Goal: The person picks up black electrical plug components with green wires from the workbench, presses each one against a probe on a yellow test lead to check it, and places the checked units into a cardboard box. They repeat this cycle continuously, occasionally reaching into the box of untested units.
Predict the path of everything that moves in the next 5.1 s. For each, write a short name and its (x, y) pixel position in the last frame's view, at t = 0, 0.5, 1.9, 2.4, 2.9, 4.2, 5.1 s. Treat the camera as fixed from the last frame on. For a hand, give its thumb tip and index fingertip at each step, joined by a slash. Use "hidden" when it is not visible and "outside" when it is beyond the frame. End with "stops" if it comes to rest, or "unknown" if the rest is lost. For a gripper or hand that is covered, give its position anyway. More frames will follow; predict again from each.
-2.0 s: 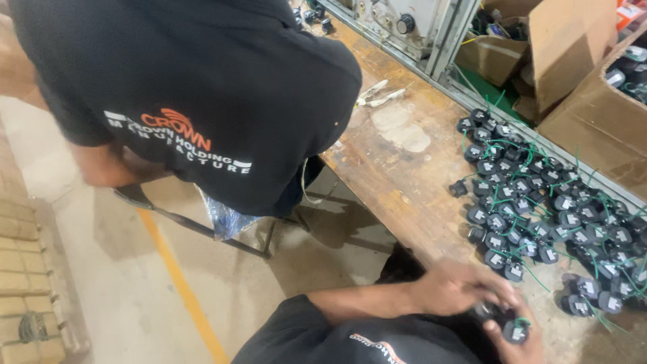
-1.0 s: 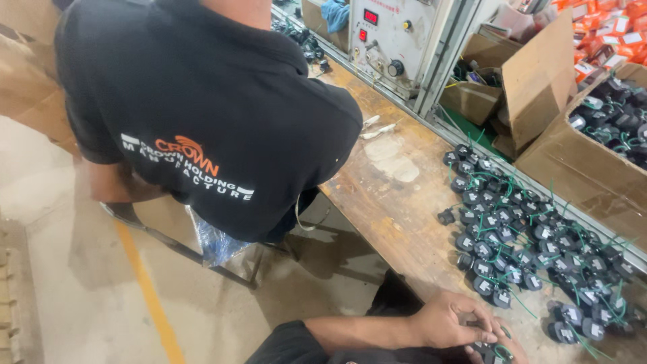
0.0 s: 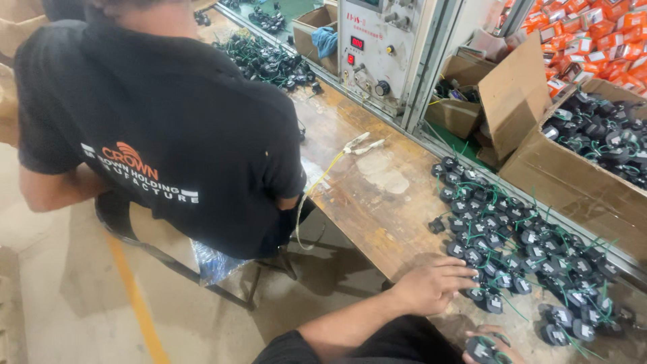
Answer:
bunch of black plug components with green wires: (485, 351) outside outside outside outside outside hidden
black plug component with green wire: (473, 291) (455, 280) outside outside hidden hidden hidden
black plug component with green wire: hidden hidden (459, 256) (459, 256) (459, 256) (447, 262) (455, 276)
left hand: (456, 295)/(472, 285) (455, 281)/(453, 269) (506, 361)/(493, 348) (504, 362)/(504, 351) (454, 299)/(456, 288) (437, 258)/(433, 247) (465, 278)/(466, 271)
right hand: (465, 338)/(465, 313) outside/(515, 345) outside/(509, 355) outside/(518, 357) outside/(535, 361) outside/(534, 360) (533, 315)/(528, 295)

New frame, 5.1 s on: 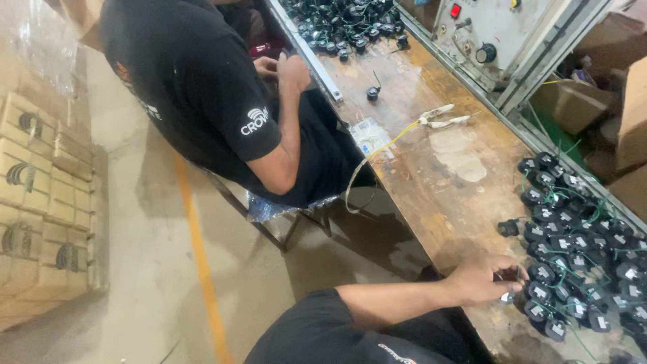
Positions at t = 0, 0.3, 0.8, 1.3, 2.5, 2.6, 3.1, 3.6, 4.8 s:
black plug component with green wire: (508, 283) (509, 288) (511, 288) (511, 288) outside outside outside hidden hidden
left hand: (519, 289)/(522, 281) (523, 293)/(526, 284) (523, 294)/(528, 282) (524, 294)/(529, 283) outside outside outside (539, 300)/(551, 282) (546, 309)/(553, 314)
right hand: (589, 350)/(589, 328) (596, 362)/(597, 338) outside/(597, 341) (592, 361)/(595, 337) outside/(613, 358) outside/(615, 358) outside outside outside

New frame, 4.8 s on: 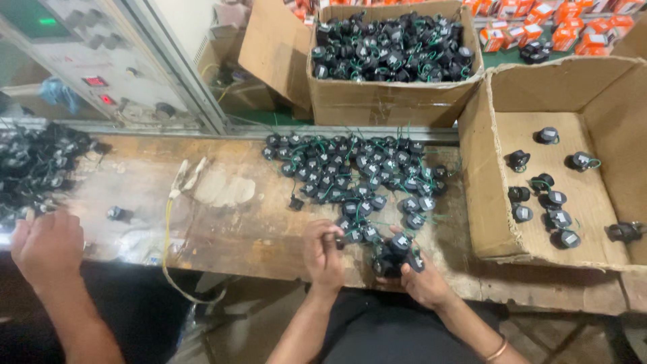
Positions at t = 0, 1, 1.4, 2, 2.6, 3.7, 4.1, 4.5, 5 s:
bunch of black plug components with green wires: (396, 256) (409, 261) (402, 265) (389, 244) (364, 52) outside outside hidden hidden
black plug component with green wire: (339, 241) (396, 263) (382, 264) hidden hidden hidden hidden hidden hidden
left hand: (333, 231)/(336, 231) (393, 253)/(400, 241) (393, 264)/(379, 258) (326, 235)/(318, 224) (317, 229)/(313, 220) (318, 212)/(314, 208) (319, 217)/(316, 214) stops
right hand: (402, 267)/(395, 232) (405, 271)/(399, 244) (387, 279)/(389, 241) (395, 253)/(390, 213) (356, 48)/(366, 35) outside outside outside unknown

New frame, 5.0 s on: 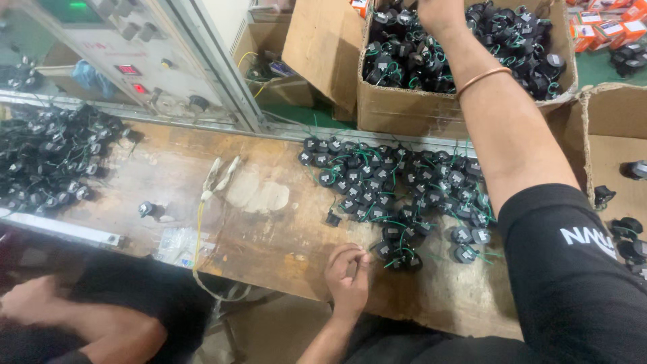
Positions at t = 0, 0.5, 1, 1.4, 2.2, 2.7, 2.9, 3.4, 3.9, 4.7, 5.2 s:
black plug component with green wire: hidden hidden (402, 283) (450, 311) (436, 326) (491, 126) hidden hidden hidden hidden hidden
black plug component with green wire: hidden hidden hidden hidden hidden hidden hidden (399, 271) (399, 271) (397, 286) (436, 315)
left hand: (365, 255)/(362, 254) (360, 254)/(331, 233) (349, 247)/(348, 238) (454, 304)/(465, 301) (433, 317)/(427, 314) (376, 273)/(371, 253) (387, 274)/(389, 254) (376, 260)/(381, 252) (382, 270)/(382, 252) (385, 287)/(390, 279) (431, 326)/(434, 321)

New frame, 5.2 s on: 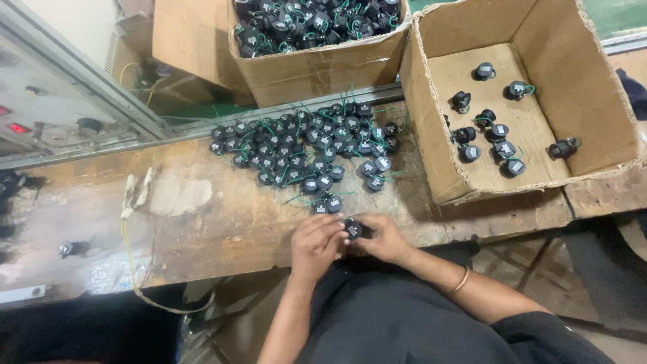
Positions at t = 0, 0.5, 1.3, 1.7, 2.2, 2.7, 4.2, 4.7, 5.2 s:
black plug component with green wire: (334, 204) (334, 204) (353, 219) (347, 238) hidden hidden hidden hidden hidden
black plug component with green wire: (319, 207) (319, 207) (319, 207) (319, 207) (304, 215) (354, 217) (359, 215) (350, 214) (338, 225)
left hand: (342, 234)/(340, 227) (296, 209)/(277, 198) (350, 208)/(351, 207) (357, 229)/(341, 229) (309, 222)/(294, 208) (329, 229)/(323, 223) (361, 233)/(364, 215) (339, 215)/(326, 200) (352, 216)/(355, 209)
right hand: (351, 243)/(345, 227) (344, 244)/(341, 225) (351, 233)/(347, 211) (346, 253)/(345, 235) (349, 247)/(340, 217) (350, 247)/(342, 217) (357, 243)/(353, 212) (351, 234)/(353, 215) (349, 248)/(344, 222)

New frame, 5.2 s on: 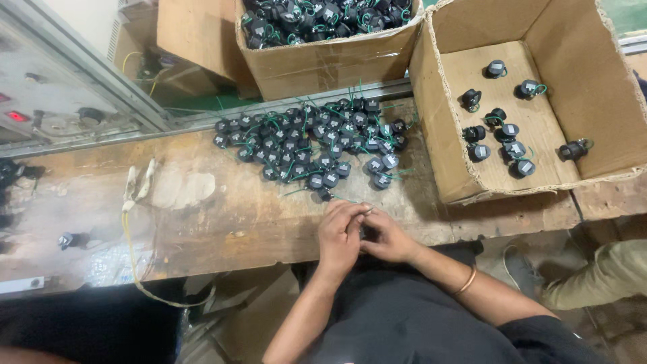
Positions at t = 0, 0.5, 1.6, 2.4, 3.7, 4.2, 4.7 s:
black plug component with green wire: (367, 232) (363, 238) (372, 238) (372, 216) (373, 227) (373, 237) (378, 221)
black plug component with green wire: (358, 231) (351, 243) hidden hidden hidden hidden hidden
black plug component with green wire: hidden (299, 171) (299, 171) (287, 181) (348, 226) (354, 231) (355, 226)
left hand: (359, 216)/(363, 208) (354, 235)/(336, 229) (359, 234)/(355, 225) (298, 189)/(295, 178) (352, 224)/(344, 215) (352, 223)/(354, 215) (311, 209)/(304, 198)
right hand: (355, 248)/(350, 221) (356, 253)/(348, 233) (357, 255)/(356, 237) (373, 226)/(362, 207) (357, 241)/(355, 222) (354, 248)/(352, 223) (363, 237)/(361, 218)

